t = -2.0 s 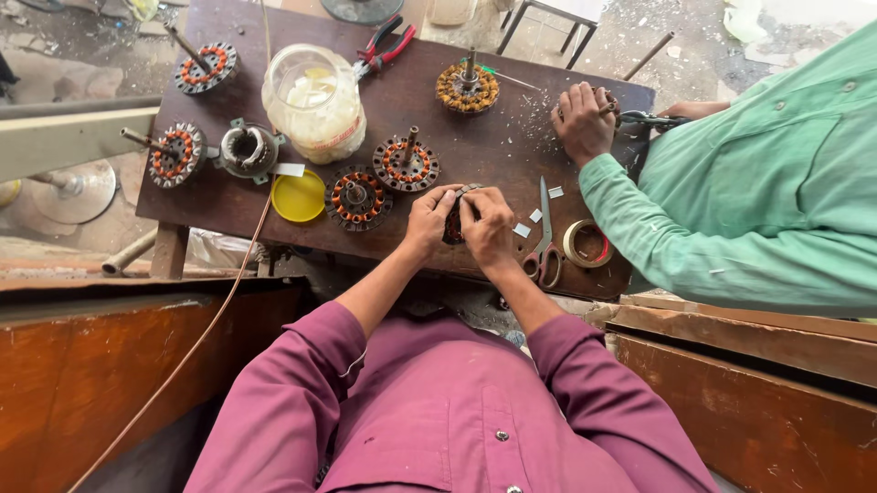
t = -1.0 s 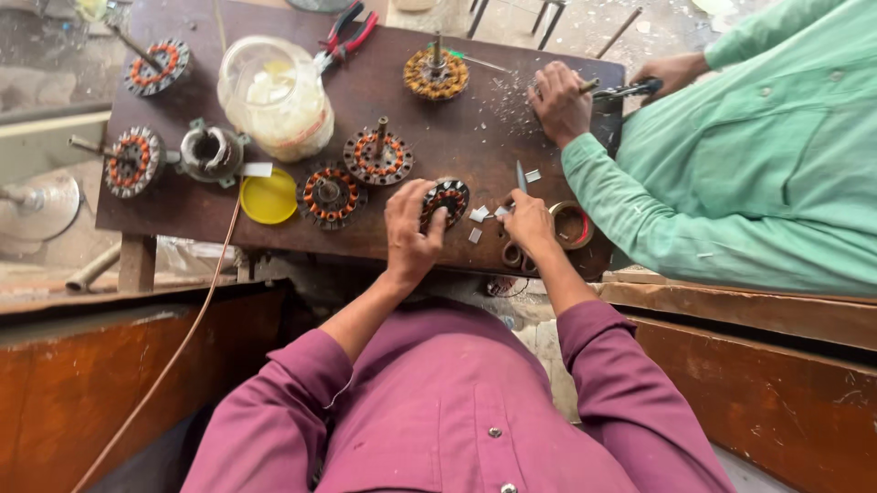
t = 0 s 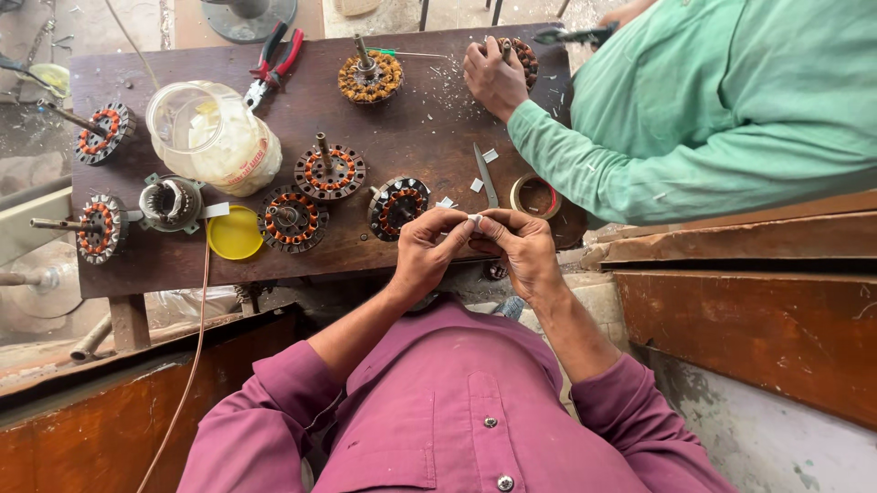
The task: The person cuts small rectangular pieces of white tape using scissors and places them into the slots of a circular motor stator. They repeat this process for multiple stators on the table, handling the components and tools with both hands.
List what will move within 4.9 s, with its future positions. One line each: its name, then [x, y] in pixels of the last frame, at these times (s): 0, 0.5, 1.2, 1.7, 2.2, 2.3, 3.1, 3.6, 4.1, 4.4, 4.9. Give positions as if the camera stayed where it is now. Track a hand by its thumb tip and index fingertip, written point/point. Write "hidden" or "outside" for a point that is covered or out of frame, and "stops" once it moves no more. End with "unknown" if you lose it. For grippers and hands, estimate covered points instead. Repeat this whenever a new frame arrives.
scissors with reddish-brown handles: [492, 200] [492, 200] [492, 200] [487, 202] [445, 221] [444, 216] [469, 197] [418, 214] stops
small white tape piece: [474, 219] [481, 222] [448, 204] [426, 192] [428, 195] [430, 192] [416, 244] [395, 253] [370, 258] [349, 238] [347, 202]
left hand: [469, 226]/[471, 221] [472, 228]/[477, 224] [471, 223]/[466, 226] [422, 195]/[429, 181] [417, 194]/[423, 184] [421, 194]/[427, 185] [418, 250]/[418, 228] [390, 259]/[390, 247] [366, 262]/[364, 251] [342, 247]/[342, 238] [345, 202]/[353, 194]
right hand: [488, 223]/[481, 217] [492, 228]/[487, 223] [476, 233]/[477, 230] [479, 237]/[497, 214] [441, 281]/[445, 213] [437, 279]/[448, 206] [471, 242]/[470, 212] [405, 257]/[402, 251] [379, 259]/[375, 254] [357, 241]/[357, 237] [346, 212]/[347, 208]

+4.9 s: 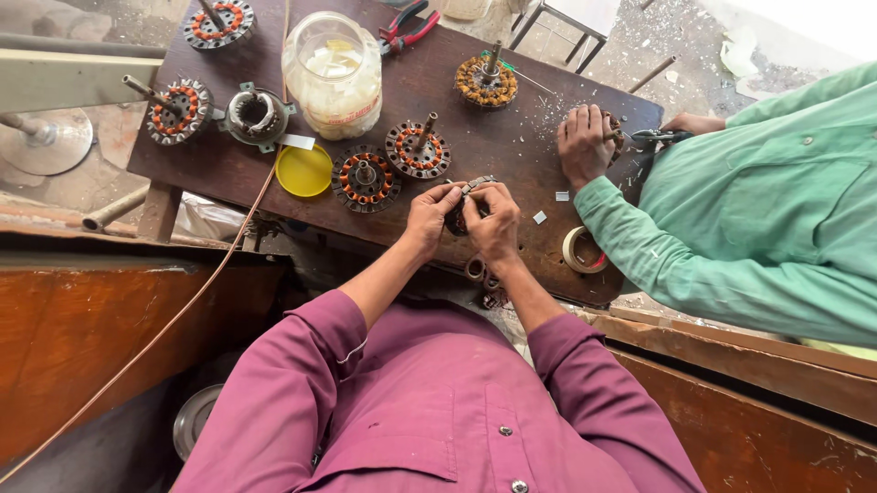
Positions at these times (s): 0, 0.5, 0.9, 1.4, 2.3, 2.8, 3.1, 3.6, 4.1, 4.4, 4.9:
scissors with reddish-brown handles: [478, 266] [478, 266] [502, 230] [547, 227] stops
small white tape piece: hidden hidden hidden [501, 224] [480, 203] [477, 189] [462, 192] [460, 188] hidden hidden hidden
left hand: [457, 188]/[466, 184] [467, 197]/[467, 187] [464, 195]/[461, 185] [464, 195]/[459, 183] [476, 198]/[476, 203] [468, 188]/[477, 188] [455, 193]/[463, 180] [453, 192]/[462, 183] [460, 198]/[455, 186] [459, 196]/[454, 188] [452, 199]/[443, 195]
right hand: [466, 200]/[469, 197] [486, 213]/[490, 204] [497, 238]/[507, 231] [503, 222]/[501, 216] [484, 216]/[490, 201] [482, 197]/[484, 193] [468, 200]/[470, 199] [464, 192]/[468, 192] [492, 199]/[500, 189] [503, 222]/[510, 209] [506, 216]/[508, 208]

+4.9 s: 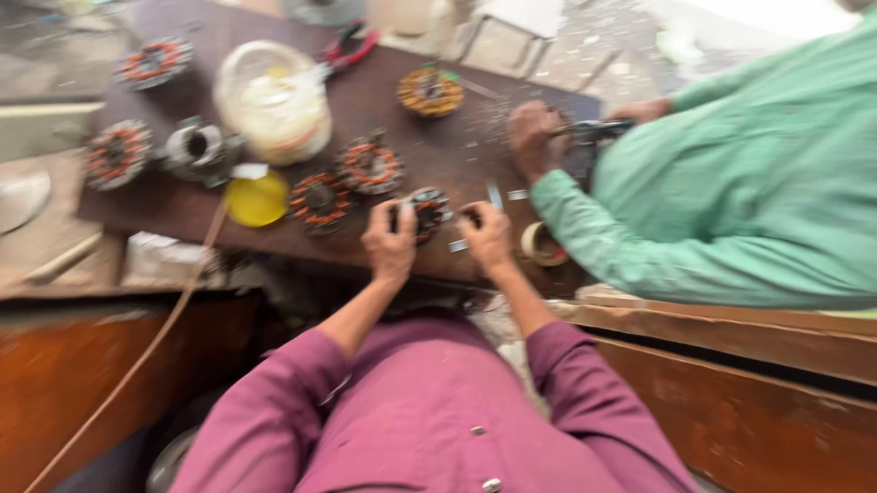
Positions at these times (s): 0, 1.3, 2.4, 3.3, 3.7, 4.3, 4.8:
black stator with white slot inserts: [425, 214] [420, 213] [408, 229] [423, 220] [420, 222] [416, 221] [400, 226]
small white tape piece: [458, 215] [417, 209] hidden hidden hidden hidden hidden
small white tape piece: [458, 245] hidden [453, 248] [428, 220] [423, 204] [416, 201] hidden
left hand: [406, 206]/[397, 203] [410, 212]/[412, 196] [404, 212]/[401, 203] [424, 227]/[424, 217] [410, 208]/[415, 195] [406, 205]/[413, 195] [368, 225]/[372, 213]
right hand: [462, 217]/[462, 208] [422, 213]/[422, 210] [454, 249]/[453, 238] [436, 220]/[432, 219] [425, 212]/[429, 209] [420, 208]/[423, 200] [441, 209]/[450, 202]

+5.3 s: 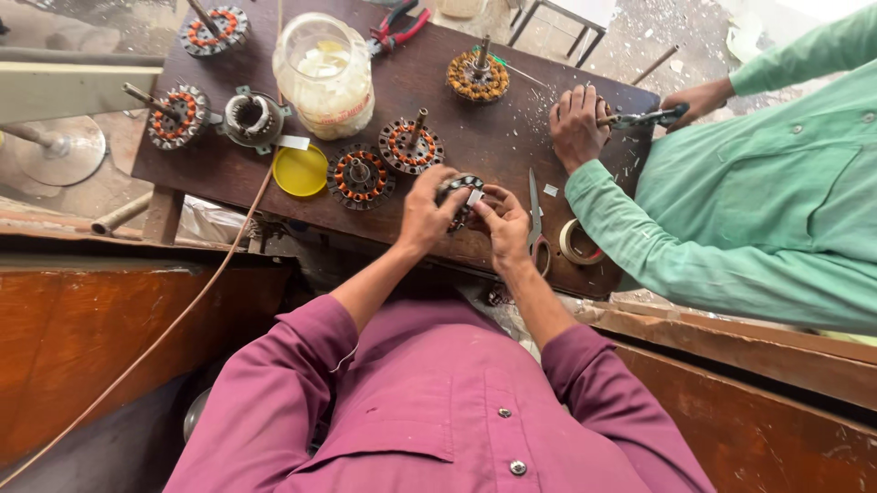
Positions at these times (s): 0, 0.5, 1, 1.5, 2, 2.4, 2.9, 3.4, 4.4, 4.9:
scissors with reddish-brown handles: [536, 222] [536, 222] [536, 222] [538, 217] [473, 224] [463, 217] [519, 213] stops
small white tape piece: [474, 197] [466, 192] [452, 183] [464, 187] [467, 185] [463, 189] [467, 231] [456, 200] [451, 187] hidden
left hand: [461, 193]/[452, 178] [461, 180]/[467, 187] [449, 187]/[454, 175] [459, 186]/[464, 176] [461, 185]/[466, 177] [456, 186]/[462, 182] [457, 236]/[460, 228] [426, 206]/[424, 191] [449, 194]/[446, 179] [444, 194]/[437, 186]
right hand: [476, 202]/[483, 186] [466, 203]/[467, 193] [461, 190]/[462, 185] [524, 252]/[541, 233] [471, 268]/[482, 219] [460, 258]/[473, 206] [482, 242]/[476, 227] [457, 208]/[457, 205] [462, 191]/[467, 184] [544, 192]/[549, 183]

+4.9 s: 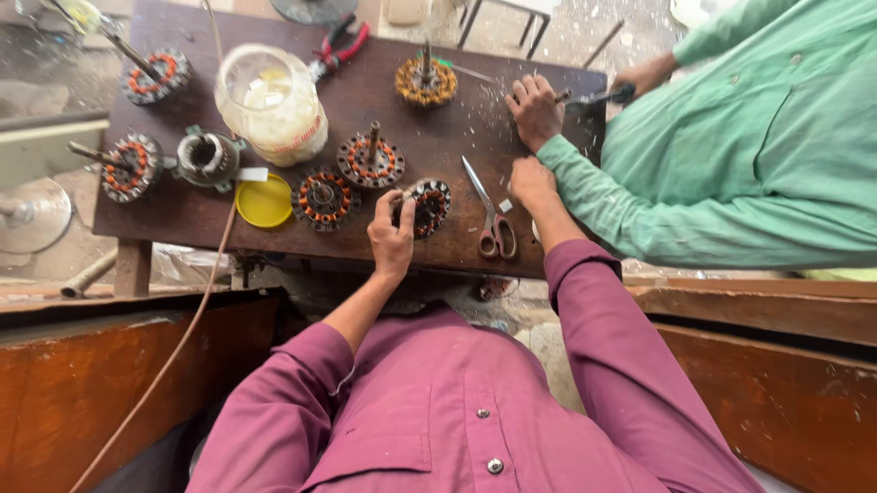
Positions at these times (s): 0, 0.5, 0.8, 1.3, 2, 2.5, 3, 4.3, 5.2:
black stator with white slot inserts: [425, 208] [431, 205] [429, 209] [425, 205] [427, 208] [407, 209] [344, 187] [384, 203] [384, 203]
scissors with reddish-brown handles: [489, 211] [489, 211] [489, 211] [489, 211] [489, 211] [489, 211] [489, 211] [489, 211] [479, 187]
small white tape piece: [504, 183] [487, 187] [444, 201] [417, 190] hidden hidden hidden hidden hidden
left hand: [410, 201]/[402, 194] [417, 196]/[411, 189] [425, 183]/[435, 178] [412, 191]/[422, 180] [417, 194]/[411, 188] [412, 216]/[380, 188] [374, 217]/[355, 181] [393, 258]/[373, 228] [463, 214]/[457, 202]
right hand: [510, 183]/[514, 173] [486, 188]/[488, 178] [447, 206]/[448, 197] [422, 192]/[425, 190] [467, 190]/[471, 179] [430, 175]/[418, 162] [232, 85]/[230, 82] [490, 195]/[495, 185] [478, 204]/[474, 200]

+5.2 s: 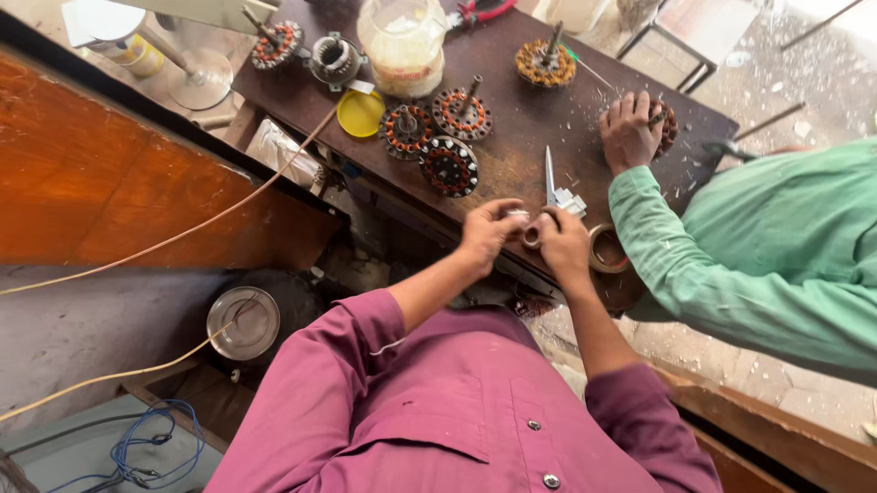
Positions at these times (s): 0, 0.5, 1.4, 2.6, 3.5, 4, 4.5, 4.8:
scissors with reddish-brown handles: [551, 203] [519, 255] [564, 273] [526, 263] [537, 290] [531, 257] [557, 273] [565, 290]
small white tape piece: [517, 215] [494, 211] hidden hidden hidden hidden hidden hidden
small white tape piece: hidden hidden hidden [533, 236] [507, 194] stops
left hand: [521, 218]/[522, 205] [490, 210]/[495, 204] [535, 218]/[539, 209] [526, 237]/[531, 236] [550, 233]/[558, 228] [532, 230]/[539, 227] [529, 218]/[543, 210] [559, 221]/[561, 218]
right hand: [540, 215]/[539, 211] [502, 261]/[534, 229] [546, 301]/[574, 272] [511, 299]/[536, 259] [517, 320]/[553, 285] [517, 296]/[545, 252] [534, 300]/[568, 273] [542, 320]/[573, 297]

